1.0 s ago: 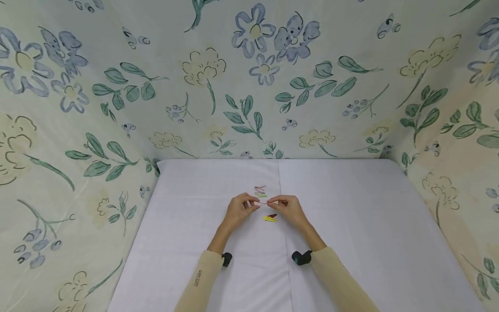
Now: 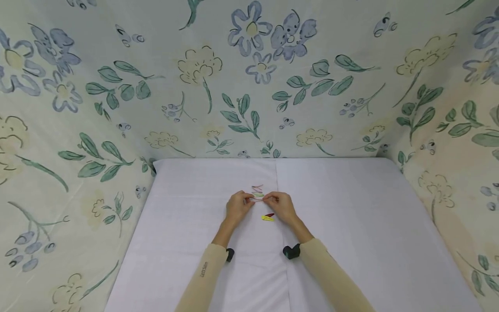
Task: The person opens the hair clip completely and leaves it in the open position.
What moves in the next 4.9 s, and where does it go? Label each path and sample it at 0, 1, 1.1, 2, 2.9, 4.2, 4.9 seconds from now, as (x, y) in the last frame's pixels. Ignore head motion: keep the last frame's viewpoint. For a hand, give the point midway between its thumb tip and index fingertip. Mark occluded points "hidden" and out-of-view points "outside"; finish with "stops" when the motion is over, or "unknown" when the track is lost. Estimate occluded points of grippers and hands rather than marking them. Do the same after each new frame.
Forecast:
left hand: (258, 201) (258, 201) (257, 201) (260, 209) (269, 221) (267, 223) (268, 216)
right hand: (268, 200) (267, 200) (267, 200) (274, 204) (275, 216) (278, 219) (275, 214)

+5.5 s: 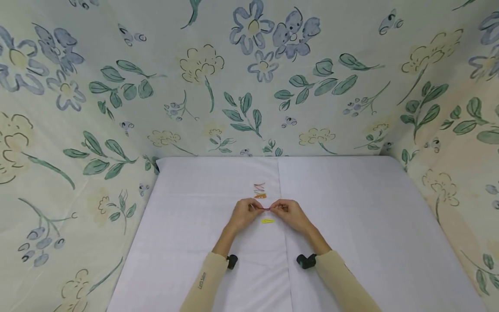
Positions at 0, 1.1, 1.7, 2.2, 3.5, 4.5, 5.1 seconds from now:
left hand: (267, 211) (263, 206) stops

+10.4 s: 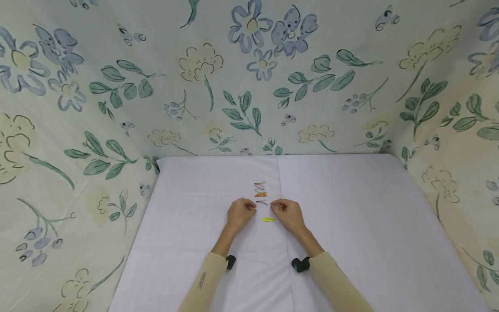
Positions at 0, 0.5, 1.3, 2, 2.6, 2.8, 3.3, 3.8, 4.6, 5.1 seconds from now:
left hand: (259, 210) (265, 216) (267, 221) (269, 221) (270, 220) (270, 220) (268, 219) (266, 217) (263, 216) (262, 215)
right hand: (275, 207) (277, 212) (278, 220) (277, 222) (276, 219) (275, 219) (272, 219) (271, 216) stops

